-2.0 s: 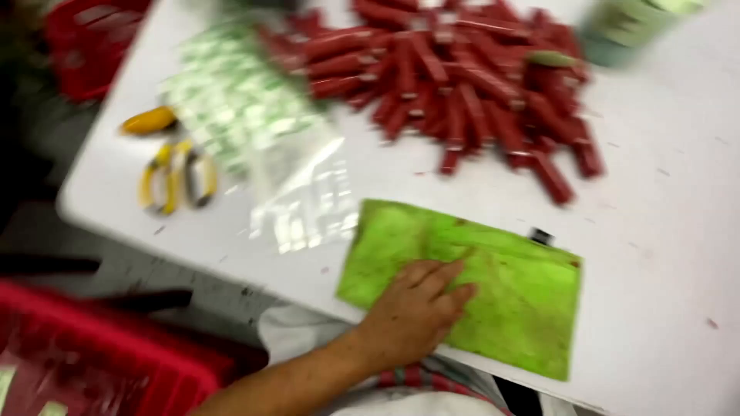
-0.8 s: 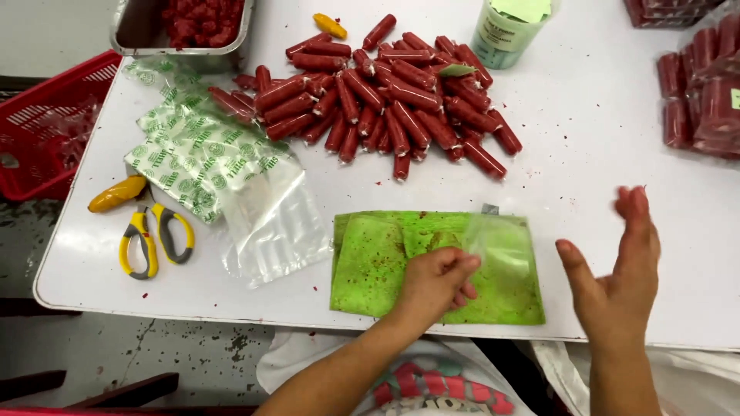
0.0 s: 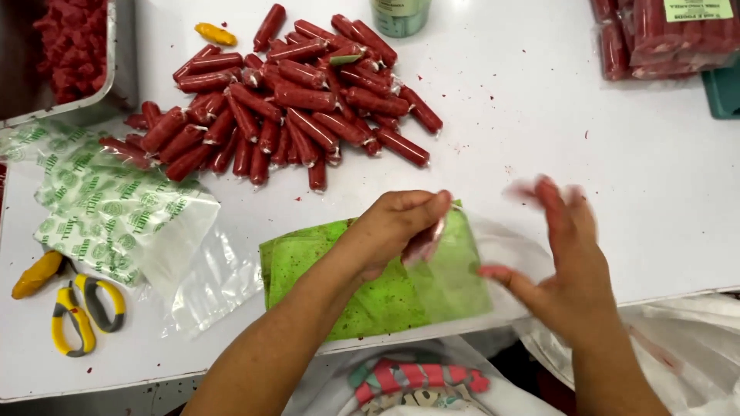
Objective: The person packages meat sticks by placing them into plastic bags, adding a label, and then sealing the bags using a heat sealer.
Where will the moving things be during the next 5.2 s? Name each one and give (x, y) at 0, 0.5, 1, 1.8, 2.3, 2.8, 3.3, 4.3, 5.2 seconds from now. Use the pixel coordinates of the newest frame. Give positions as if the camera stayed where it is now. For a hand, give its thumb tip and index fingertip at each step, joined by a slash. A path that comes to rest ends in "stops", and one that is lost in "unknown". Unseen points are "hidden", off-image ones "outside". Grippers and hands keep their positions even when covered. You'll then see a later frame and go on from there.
clear plastic bag: (474, 268) (493, 218) (498, 230) (505, 226) (490, 211) (501, 218) (493, 214) (489, 214) (498, 208)
red meat stick: hidden hidden hidden (400, 273) (400, 273) (400, 273) (400, 273) (400, 273) (364, 231)
red meat stick: hidden hidden hidden hidden (386, 257) (389, 265) (389, 265) (389, 265) (353, 224)
red meat stick: hidden hidden hidden hidden (315, 175) (343, 152) (381, 258) (381, 258) hidden
left hand: (448, 196)/(431, 235) (465, 218)/(445, 244) (319, 116)/(332, 101) (361, 128)/(351, 103) (383, 255)/(380, 247) (338, 168)/(343, 166) (404, 178)/(412, 168) (365, 189)/(355, 168) (368, 248)/(360, 207)
right hand: (487, 267)/(542, 182) (514, 212)/(534, 174) (460, 268)/(473, 243) (477, 265)/(467, 253) (498, 279)/(473, 258) (497, 278)/(478, 257) (494, 277)/(471, 261) (488, 273)/(474, 260) (495, 274)/(486, 237)

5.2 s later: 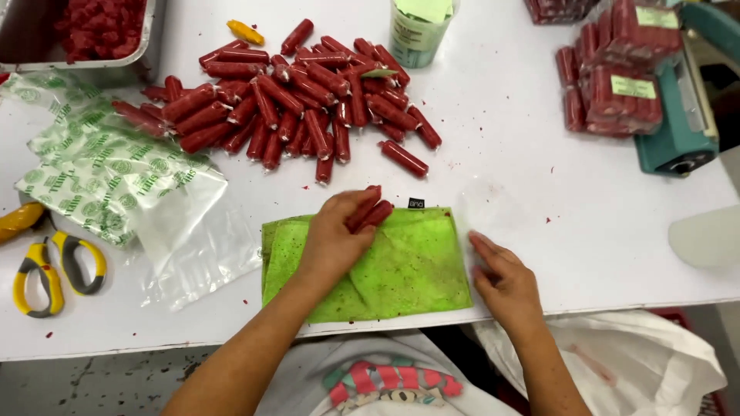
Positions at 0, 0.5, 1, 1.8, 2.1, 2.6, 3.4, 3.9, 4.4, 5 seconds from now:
clear plastic bag: (486, 214) (424, 249) (430, 228) (424, 246) (419, 248) (409, 252) (409, 257) (378, 275) (400, 265) (417, 256)
red meat stick: (375, 216) (398, 293) (358, 287) (425, 258) (423, 260) (426, 268) (426, 284) (425, 286) (423, 287) (438, 282)
red meat stick: (363, 210) (387, 277) hidden hidden (410, 251) (412, 256) (418, 272) (417, 273) (415, 274) (428, 270)
red meat stick: (424, 127) (424, 127) (424, 127) (424, 127) (424, 127) (424, 127) (424, 127) (370, 210) (353, 292) (382, 276)
left hand: (376, 232)/(373, 195) (386, 320)/(401, 263) (381, 295)/(375, 258) (407, 281)/(409, 252) (388, 289)/(392, 259) (415, 289)/(404, 276) (377, 286)/(416, 259) (358, 235)/(340, 181) (353, 307)/(354, 282) (366, 289)/(367, 283)
right hand: (479, 272)/(475, 237) (407, 278)/(404, 247) (400, 290)/(373, 244) (396, 307)/(374, 254) (411, 321)/(400, 313) (431, 249)/(433, 233) (436, 144)/(444, 121) (385, 221)/(393, 165) (443, 252)/(427, 211) (474, 219)/(445, 192)

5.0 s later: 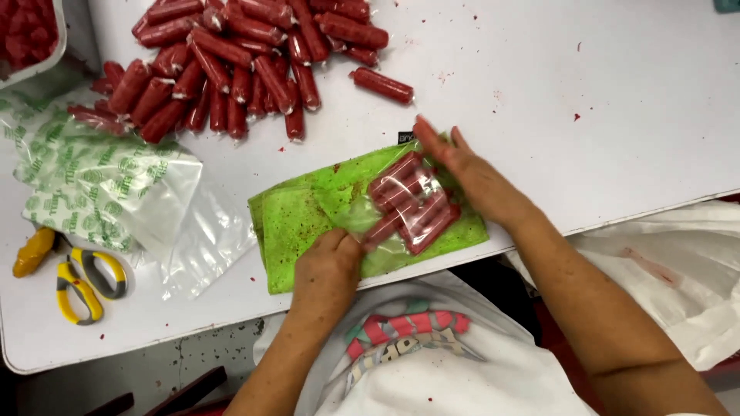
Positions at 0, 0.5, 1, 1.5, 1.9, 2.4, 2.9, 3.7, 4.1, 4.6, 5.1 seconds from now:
clear plastic bag: (405, 206) (420, 198) (410, 209) (392, 198) (396, 194) (407, 199) (410, 192) (396, 212) (404, 208) (417, 205) (414, 210)
red meat stick: (435, 229) (461, 199) (447, 187) (428, 188) (429, 191) (431, 211) (440, 194) (420, 240) (428, 238) (439, 238) (436, 242)
red meat stick: (424, 216) (446, 189) (428, 187) (410, 184) (415, 185) (418, 198) (424, 187) (414, 224) (425, 222) (434, 221) (431, 225)
red meat stick: (405, 191) (414, 176) (394, 177) (375, 178) (382, 167) (397, 173) (396, 168) (403, 192) (416, 188) (428, 187) (422, 191)
red meat stick: (395, 174) (398, 168) (378, 171) (358, 175) (363, 162) (382, 161) (377, 160) (399, 176) (413, 170) (428, 169) (425, 173)
red meat stick: (384, 228) (430, 182) (412, 182) (394, 182) (398, 178) hidden hidden (408, 207) (421, 204) (431, 204) (427, 208)
left hand: (365, 247)/(364, 241) (387, 241)/(363, 231) (390, 276)/(384, 277) (388, 229)/(377, 205) (400, 225)/(384, 191) (397, 239)/(392, 192) (422, 216)/(392, 203) (341, 228)/(284, 177) (361, 244)/(294, 183) (373, 208)/(313, 149) (354, 206)/(335, 151)
right hand: (457, 152)/(423, 124) (462, 230)/(495, 108) (385, 230)/(377, 211) (430, 248)/(423, 238) (415, 254)/(410, 256) (385, 271)/(384, 269) (394, 266)/(391, 265) (418, 201)/(410, 169) (419, 252)/(422, 170) (430, 259)/(436, 173) (429, 258)/(427, 185)

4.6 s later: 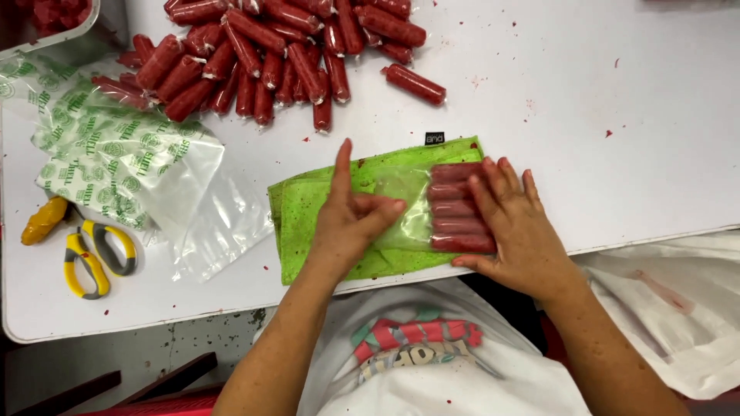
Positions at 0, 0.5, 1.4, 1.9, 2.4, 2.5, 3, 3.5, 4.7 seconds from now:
red meat stick: (453, 191) (448, 194) (461, 188) (461, 188) (461, 188) (461, 188) (461, 188) (461, 188) (466, 183)
pale green paper label: hidden outside outside (349, 210) (513, 98) (507, 119) (514, 117) (423, 134) (469, 194)
pale green paper label: hidden hidden outside (349, 207) (387, 70) outside outside hidden hidden
left hand: (402, 207)/(345, 142) (384, 203)/(367, 145) (303, 219)/(301, 195) (341, 223)/(341, 209) (367, 78)/(373, 53) (365, 7)/(367, 4) outside (406, 143)/(408, 143) (370, 191)/(403, 204)
right hand: (451, 264)/(466, 177) (450, 262)/(457, 188) outside (389, 183)/(382, 176) (540, 122)/(528, 106) (583, 117)/(538, 106) (531, 122)/(594, 65) (487, 216)/(549, 100) (472, 154)/(450, 121)

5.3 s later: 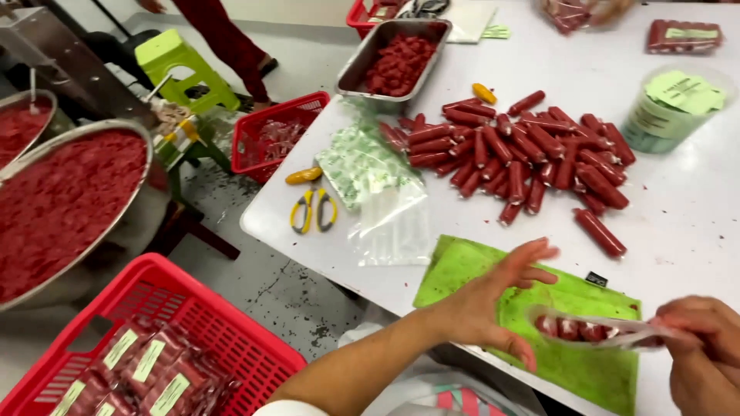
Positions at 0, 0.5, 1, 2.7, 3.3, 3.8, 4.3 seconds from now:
clear plastic bag: (595, 330) (593, 352) (572, 350) hidden hidden hidden hidden
clear plastic bag: hidden hidden hidden (409, 218) (408, 222) (565, 291) (670, 313)
left hand: (525, 368)/(545, 242) (558, 332)/(573, 319) (551, 345)/(547, 296) (523, 322)/(528, 310) (401, 229)/(393, 231) (458, 264)/(516, 241) (656, 344)/(627, 352)
right hand: (671, 321)/(660, 325) (607, 379)/(616, 348) (610, 360)/(666, 313) unknown

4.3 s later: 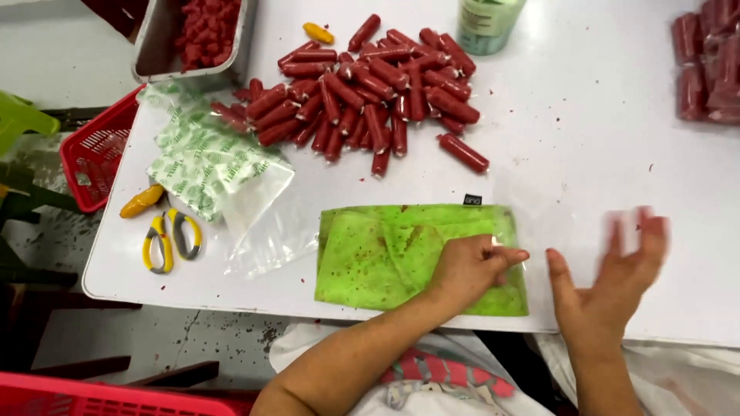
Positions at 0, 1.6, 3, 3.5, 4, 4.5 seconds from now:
clear plastic bag: (526, 225) (509, 211) (554, 214) (556, 217) (559, 229) (580, 230)
red meat stick: hidden (438, 255) (438, 255) (438, 255) (438, 255) (415, 211)
red meat stick: hidden (383, 152) hidden (430, 245) (430, 245) hidden
red meat stick: (462, 153) (462, 153) (442, 226) (421, 235) (426, 230) hidden
red meat stick: hidden hidden (411, 134) (411, 134) (425, 229) (421, 188)
left hand: (526, 253)/(507, 269) (390, 169)/(382, 148) (441, 245)/(450, 220) (416, 124)/(400, 92) (422, 241)/(427, 216) (419, 220)/(420, 175)
right hand: (550, 253)/(617, 221) (500, 227)/(506, 223) (529, 259)/(506, 243) (516, 258)/(511, 244) (530, 263)/(502, 256) (524, 264)/(527, 226)

